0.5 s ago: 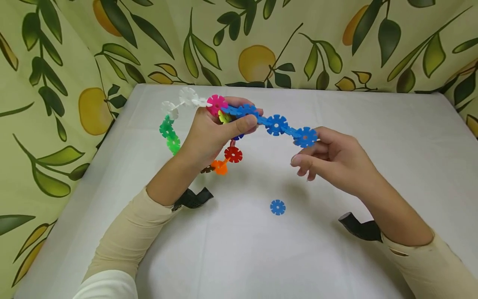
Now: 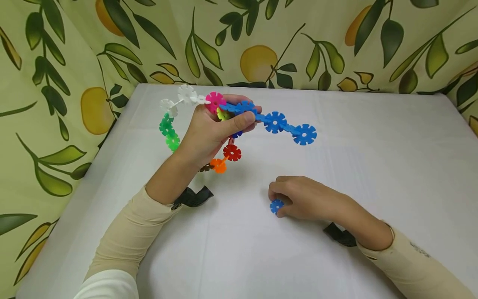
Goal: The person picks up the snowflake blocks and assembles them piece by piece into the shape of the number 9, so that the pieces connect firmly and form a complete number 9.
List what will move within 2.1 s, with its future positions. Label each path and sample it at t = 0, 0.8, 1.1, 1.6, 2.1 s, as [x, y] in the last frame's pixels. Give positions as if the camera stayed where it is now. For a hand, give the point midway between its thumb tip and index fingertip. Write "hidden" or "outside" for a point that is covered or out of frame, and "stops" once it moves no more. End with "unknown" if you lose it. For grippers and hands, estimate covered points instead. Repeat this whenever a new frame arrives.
multicolored snowflake block chain: [216, 102] [210, 101] [211, 102] [217, 107] [226, 107]
blue snowflake block: [277, 206] [323, 136] [324, 137] [323, 139] [314, 162]
left hand: [253, 108] [251, 104] [252, 107] [258, 114] [262, 119]
right hand: [277, 213] [329, 130] [328, 132] [327, 135] [312, 153]

